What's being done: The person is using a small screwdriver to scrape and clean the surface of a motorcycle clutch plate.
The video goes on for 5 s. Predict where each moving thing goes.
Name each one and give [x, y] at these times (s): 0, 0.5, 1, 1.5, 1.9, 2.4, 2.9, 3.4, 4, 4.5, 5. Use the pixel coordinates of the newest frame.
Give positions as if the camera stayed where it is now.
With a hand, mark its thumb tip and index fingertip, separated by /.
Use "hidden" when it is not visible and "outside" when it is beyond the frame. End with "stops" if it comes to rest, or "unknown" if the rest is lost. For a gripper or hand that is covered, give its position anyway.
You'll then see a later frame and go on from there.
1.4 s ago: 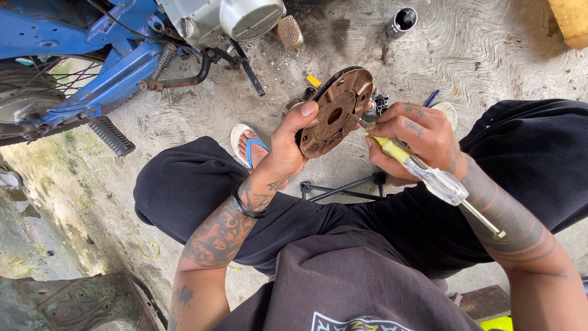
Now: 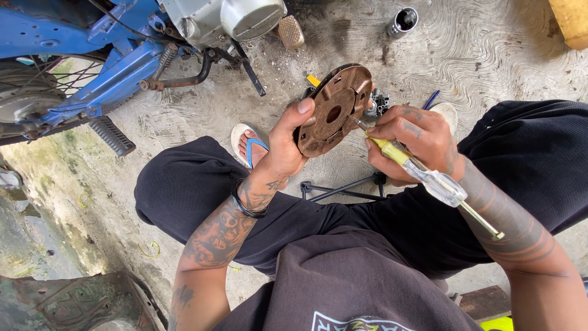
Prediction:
left hand: [310, 98]/[345, 87] [309, 94]/[349, 84] [301, 91]/[344, 82] [301, 89]/[344, 80] [297, 91]/[343, 82] [296, 91]/[343, 85] [300, 92]/[347, 81] [300, 91]/[345, 83] [298, 92]/[342, 84] [301, 89]/[345, 83] [304, 90]/[346, 83]

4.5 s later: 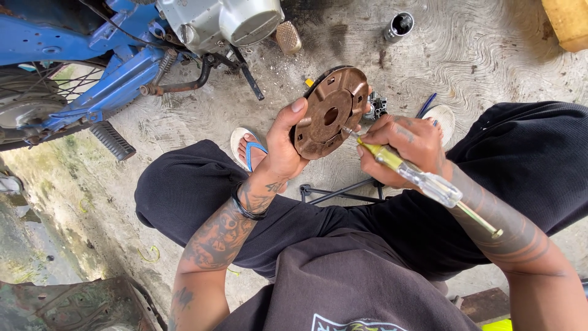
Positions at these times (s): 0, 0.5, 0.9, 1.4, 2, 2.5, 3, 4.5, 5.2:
yellow and clear screwdriver: [421, 179] [423, 178] [416, 182] [420, 179] [420, 179] [420, 179] [421, 176] [426, 167] [422, 173]
right hand: [355, 147]/[364, 140] [360, 142]/[366, 138] [352, 150]/[361, 145] [356, 147]/[363, 140] [354, 148]/[364, 141] [357, 149]/[367, 142] [357, 144]/[364, 136] [365, 137]/[374, 132] [359, 142]/[368, 137]

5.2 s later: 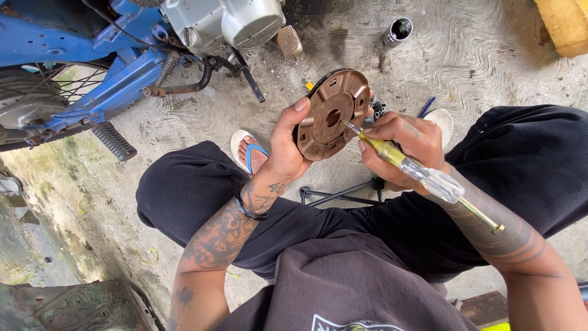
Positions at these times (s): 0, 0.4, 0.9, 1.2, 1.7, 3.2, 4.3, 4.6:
yellow and clear screwdriver: [421, 174] [427, 165] [427, 168] [426, 166] [426, 165] [422, 175] [416, 161] [401, 168]
left hand: [305, 93]/[344, 85] [298, 94]/[339, 88] [300, 94]/[339, 87] [301, 93]/[340, 87] [301, 95]/[338, 89] [307, 90]/[345, 84] [287, 86]/[317, 79] [289, 75]/[325, 70]
right hand: [358, 144]/[367, 139] [365, 134]/[374, 130] [362, 135]/[371, 133] [362, 133]/[372, 131] [363, 134]/[372, 132] [361, 142]/[367, 136] [362, 136]/[366, 137] [351, 141]/[357, 137]

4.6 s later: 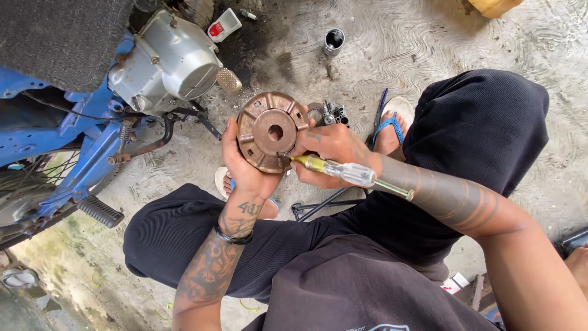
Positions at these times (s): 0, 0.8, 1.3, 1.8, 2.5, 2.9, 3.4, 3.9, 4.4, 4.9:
round brown clutch plate: [273, 132] [270, 126] [294, 132] stops
yellow and clear screwdriver: [344, 172] [352, 143] [359, 144] [367, 142] [367, 162] [373, 163] [375, 155] [369, 160] [375, 138] [378, 135]
left hand: [228, 117]/[263, 102] [227, 122]/[255, 104] [247, 120]/[285, 108] [253, 122]/[282, 110] [251, 124]/[283, 112] [245, 126]/[278, 111] [265, 132]/[291, 121] [264, 135]/[287, 120] [271, 135]/[295, 119] [265, 138]/[290, 117]
right hand: [294, 160]/[298, 155] [295, 153]/[299, 145] [300, 153]/[304, 143] [304, 137]/[307, 135] [304, 155]/[309, 154] [311, 149]/[316, 145] [309, 140]/[312, 136] [303, 141]/[304, 132] [304, 131]/[306, 126] [303, 129]/[307, 124]

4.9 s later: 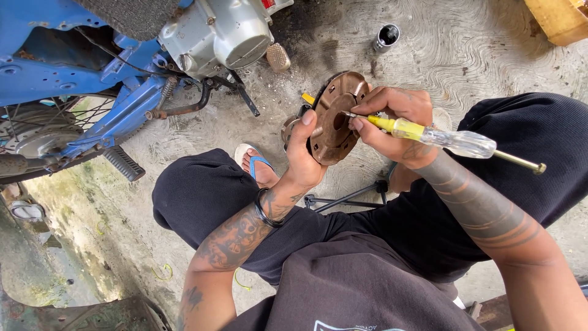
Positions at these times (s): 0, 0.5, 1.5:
yellow and clear screwdriver: [435, 138] [428, 144] [420, 164]

